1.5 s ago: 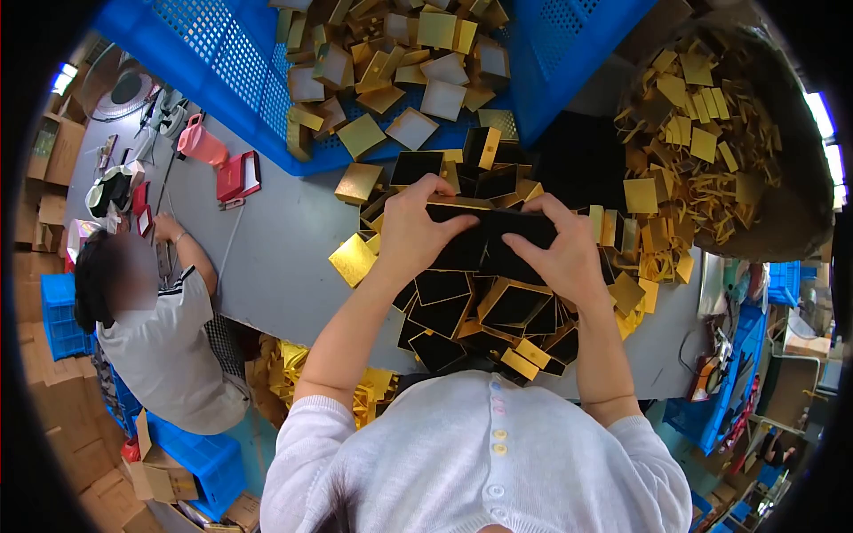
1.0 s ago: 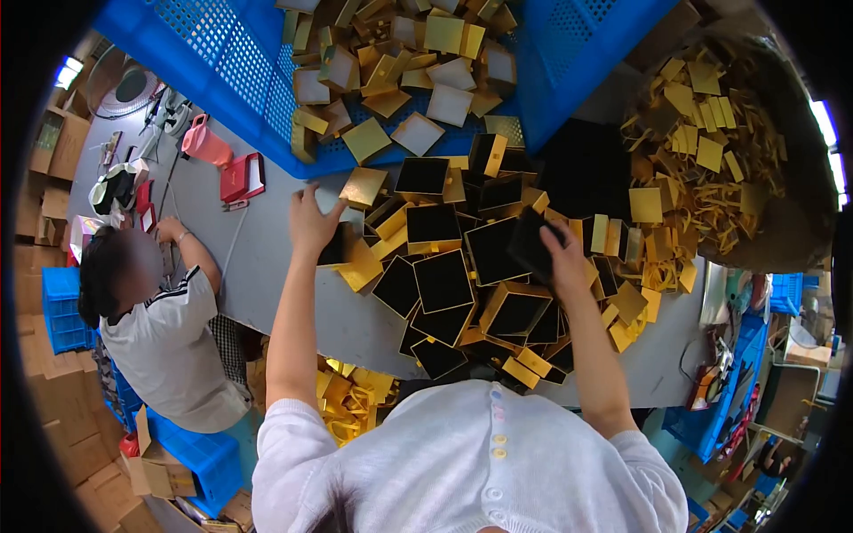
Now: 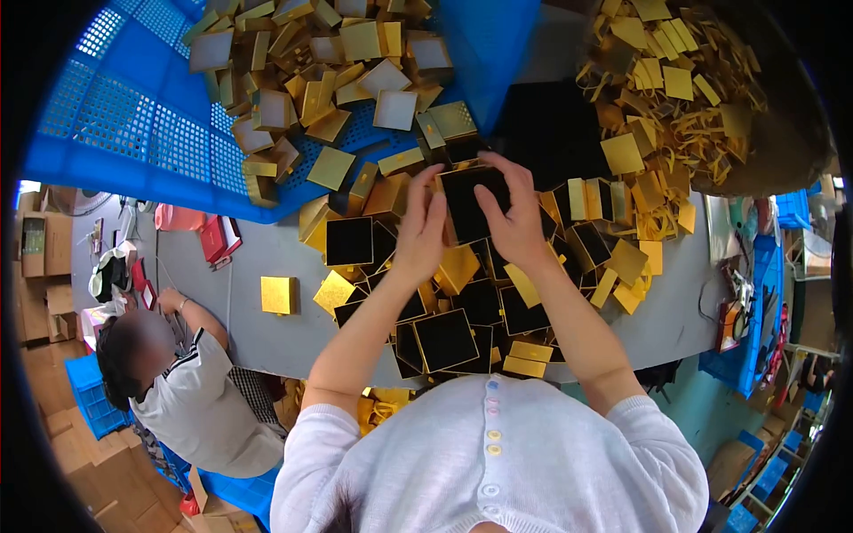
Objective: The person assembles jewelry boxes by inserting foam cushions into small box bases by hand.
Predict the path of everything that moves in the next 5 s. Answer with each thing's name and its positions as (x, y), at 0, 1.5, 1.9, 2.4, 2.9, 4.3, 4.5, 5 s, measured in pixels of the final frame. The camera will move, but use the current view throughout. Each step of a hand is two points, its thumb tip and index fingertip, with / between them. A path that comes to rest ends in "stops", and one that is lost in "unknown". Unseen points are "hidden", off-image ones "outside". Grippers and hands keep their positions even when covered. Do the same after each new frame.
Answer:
gold box base: (473, 203) (555, 220) (555, 220) hidden hidden hidden hidden hidden
black foam cushion: (473, 203) (558, 219) (558, 219) hidden hidden hidden hidden hidden
gold box base: (331, 167) (331, 167) (331, 167) (331, 167) (331, 163) (475, 234) (489, 229) (503, 226)
black foam cushion: hidden hidden hidden (555, 184) (562, 192) (475, 234) (489, 229) (502, 228)
left hand: (444, 192)/(439, 166) (530, 204)/(524, 182) (532, 204)/(526, 155) (521, 186)/(519, 150) (352, 187)/(318, 141) (472, 219)/(462, 194) (503, 224)/(467, 164) (392, 121)/(380, 106)
right hand: (477, 196)/(486, 164) (557, 171)/(567, 175) (555, 163)/(565, 165) (576, 180)/(586, 171) (580, 183)/(591, 166) (528, 152)/(527, 142) (545, 145)/(541, 140) (555, 169)/(562, 153)

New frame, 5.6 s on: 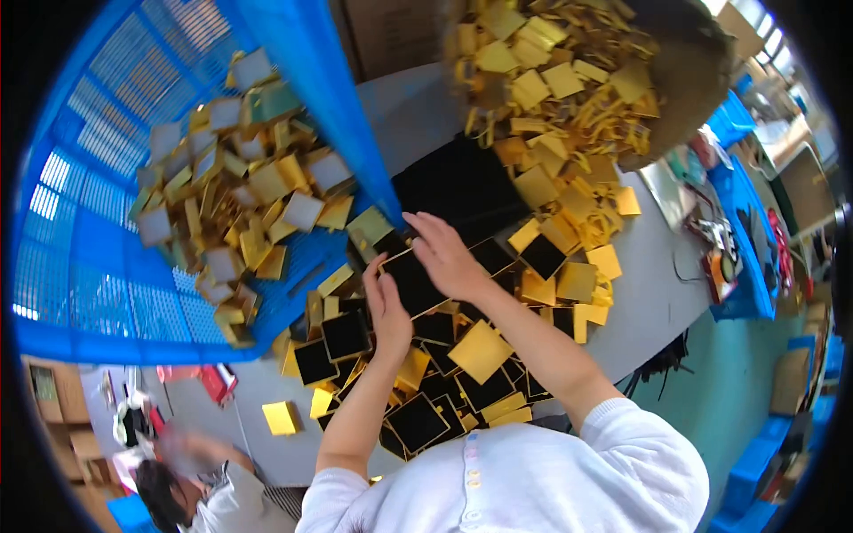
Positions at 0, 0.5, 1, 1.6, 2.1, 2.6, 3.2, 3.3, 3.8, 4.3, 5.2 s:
gold box base: (413, 282) (476, 301) (476, 301) (476, 301) (476, 301) (476, 301) hidden hidden hidden hidden hidden
black foam cushion: (413, 282) (476, 301) (476, 301) (476, 301) (476, 301) (476, 301) hidden hidden hidden hidden hidden
slab of black foam cushions: hidden hidden hidden (534, 181) (505, 163) (454, 186) (510, 243) (514, 248) (505, 240) (502, 261) (467, 273)
left hand: (391, 274)/(388, 255) (419, 291)/(406, 242) (483, 225)/(475, 179) (483, 227)/(478, 184) (527, 178)/(512, 166) (455, 183)/(446, 179) (519, 273)/(492, 206) (522, 279)/(494, 209) (493, 276)/(481, 230) (468, 240)/(471, 220) (437, 237)/(441, 235)
right hand: (419, 245)/(412, 217) (502, 192)/(514, 186) (489, 184)/(514, 169) (552, 196)/(566, 173) (539, 222)/(550, 184) (546, 212)/(552, 195) (578, 187)/(581, 161) (540, 197)/(556, 156) (557, 189)/(549, 173) (519, 206)/(524, 184) (477, 209)/(479, 199)

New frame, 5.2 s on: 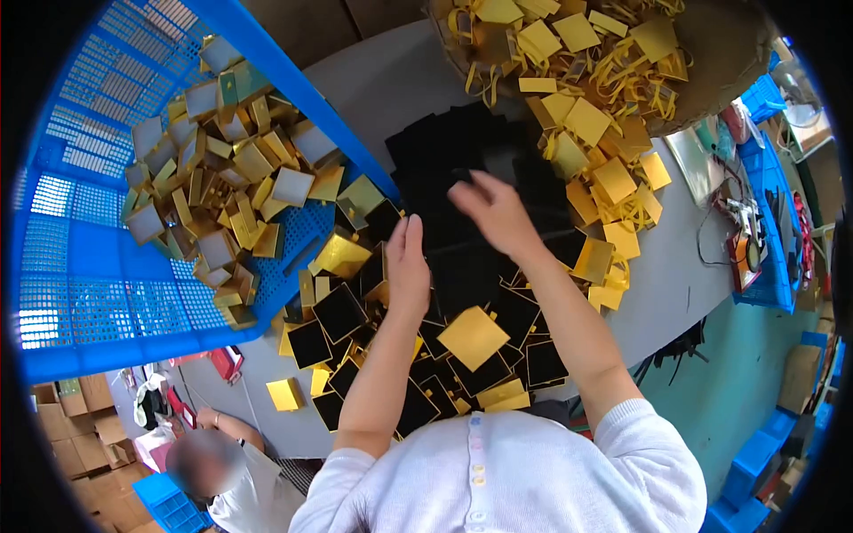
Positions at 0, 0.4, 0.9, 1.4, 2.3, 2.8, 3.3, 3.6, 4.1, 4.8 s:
slab of black foam cushions: (460, 253) (444, 243) (417, 210) (417, 210) hidden hidden hidden hidden hidden hidden
bunch of black foam cushions: hidden hidden (524, 202) (523, 199) (475, 172) (400, 164) (413, 189) (436, 198) (441, 250) (479, 254)
long black foam offcut: hidden hidden hidden (543, 124) (612, 174) (775, 291) (801, 288) (773, 361) (677, 309) (691, 350)
left hand: (416, 221)/(424, 216) (431, 223)/(409, 202) (513, 183)/(477, 159) (536, 219)/(522, 192) (514, 195)/(492, 172) (372, 195)/(402, 148) (411, 211)/(433, 173) (459, 211)/(464, 181) (486, 243)/(487, 223) (515, 256)/(495, 241)
right hand: (459, 189)/(466, 173) (461, 202)/(464, 183) (542, 168)/(557, 170) (550, 153)/(540, 156) (588, 253)/(599, 226) (819, 264)/(808, 253) unknown

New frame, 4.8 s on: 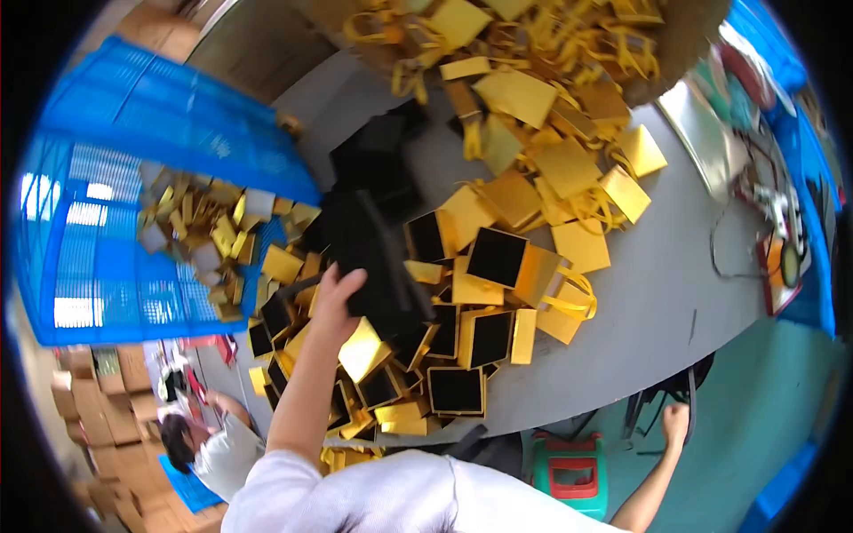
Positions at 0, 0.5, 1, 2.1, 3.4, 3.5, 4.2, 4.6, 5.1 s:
bunch of black foam cushions: (376, 264) (391, 276) (343, 258) hidden hidden hidden hidden hidden hidden
gold box base: hidden hidden (245, 254) (233, 331) (233, 350) hidden hidden hidden hidden
black foam cushion: hidden (354, 211) (367, 244) (234, 329) (233, 350) hidden hidden hidden hidden
gold box base: hidden hidden hidden (186, 310) (246, 306) (243, 324) (282, 309) (312, 319) (312, 319)
black foam cushion: hidden hidden hidden hidden (288, 289) (285, 312) (297, 305) (312, 319) (312, 319)
gold box base: hidden hidden hidden hidden hidden (236, 258) (236, 258) (236, 258) (256, 244)
left hand: (361, 270)/(364, 253) (353, 284)/(350, 244) (262, 252)/(243, 248) (242, 356)/(219, 296) (231, 317)/(218, 289) (230, 316)/(233, 294) (247, 331)/(226, 295) (276, 247)/(278, 255) (272, 243)/(270, 251)
right hand: (672, 398)/(672, 401) (363, 191)/(381, 171) (369, 217)/(384, 207) (215, 288)/(218, 275) (241, 332)/(218, 292) (234, 351)/(211, 314) (247, 300)/(247, 276) (345, 227)/(333, 201) (302, 260)/(305, 225)

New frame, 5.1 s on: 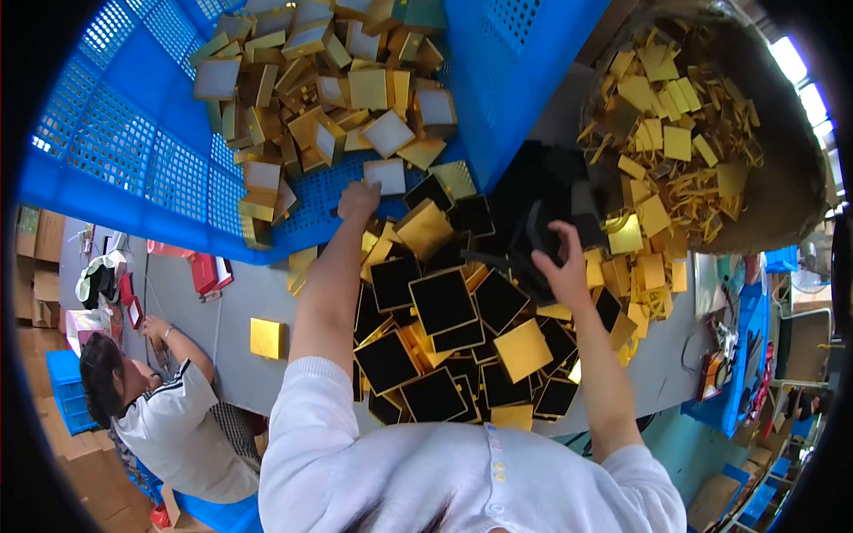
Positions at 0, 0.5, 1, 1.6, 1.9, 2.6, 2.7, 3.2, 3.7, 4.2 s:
gold box base: (384, 177) (448, 248) (472, 275) (451, 297) (451, 297) hidden hidden hidden hidden hidden
black foam cushion: (536, 247) (470, 251) (473, 271) (451, 296) (451, 296) hidden hidden hidden hidden hidden
gold box base: hidden hidden hidden hidden (297, 211) (439, 296) (441, 298) (434, 304) (405, 326) (405, 326)
black foam cushion: hidden hidden hidden hidden (525, 204) (461, 307) (452, 297) (434, 304) (405, 326) (405, 326)
gold box base: hidden hidden hidden hidden hidden (266, 279) (266, 279) (266, 279) (272, 258) (299, 249)
black foam cushion: hidden hidden hidden hidden hidden hidden hidden hidden (513, 278) (493, 273)
left hand: (379, 182)/(361, 187) (436, 238)/(436, 200) (463, 276)/(452, 229) (286, 195)/(266, 174) (294, 225)/(284, 210) (442, 277)/(430, 248) (429, 274)/(418, 248) (454, 295)/(411, 251) (278, 252)/(256, 252) (297, 280)/(276, 249)
right hand: (538, 256)/(554, 226) (477, 291)/(487, 242) (484, 301)/(479, 249) (510, 222)/(510, 183) (517, 217)/(532, 183) (471, 308)/(464, 263) (475, 295)/(471, 250) (463, 311)/(465, 243) (510, 297)/(498, 256) (496, 265)/(498, 247)

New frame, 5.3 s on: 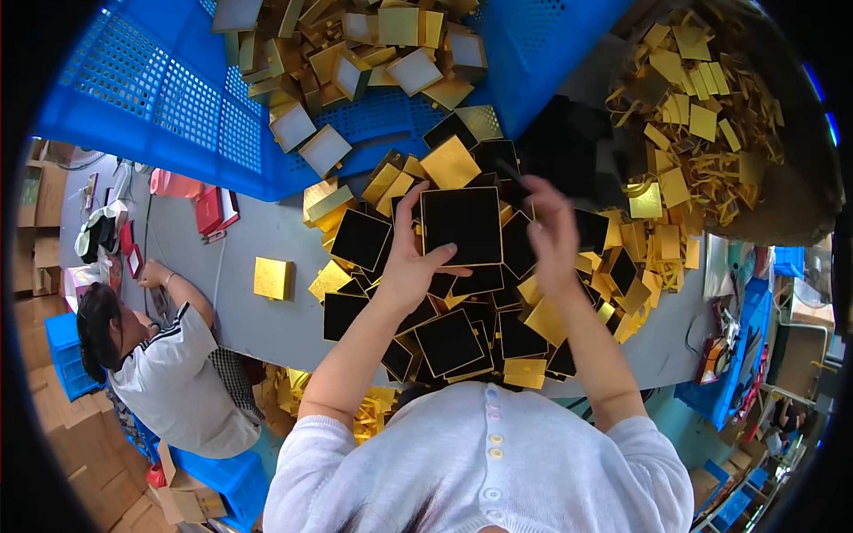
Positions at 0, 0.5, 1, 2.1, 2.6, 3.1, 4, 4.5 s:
gold box base: (324, 149) (335, 147) (499, 241) (443, 274) hidden hidden hidden hidden
black foam cushion: hidden (580, 222) (503, 238) (441, 275) hidden hidden hidden hidden
gold box base: (292, 128) (292, 128) (292, 128) (320, 124) (490, 235) (466, 296) stops
black foam cushion: hidden hidden hidden (585, 227) (491, 235) (466, 296) stops
gold box base: (414, 72) (414, 72) (414, 72) (414, 72) (414, 72) (414, 72) (510, 154) (557, 196)
black foam cushion: hidden hidden hidden hidden hidden (589, 126) (556, 164) (556, 197)
left hand: (462, 250)/(433, 183) (321, 166)/(313, 169) (491, 218)/(486, 179) (317, 144)/(313, 141) (494, 220)/(494, 178) (421, 129)/(411, 103) (502, 151)/(493, 111) (542, 177)/(542, 153)
right hand: (532, 227)/(532, 201) (571, 227)/(587, 199) (504, 274)/(502, 215) (576, 237)/(594, 207) (513, 244)/(515, 205) (580, 138)/(594, 116) (581, 164)/(594, 140) (580, 172)/(577, 135)

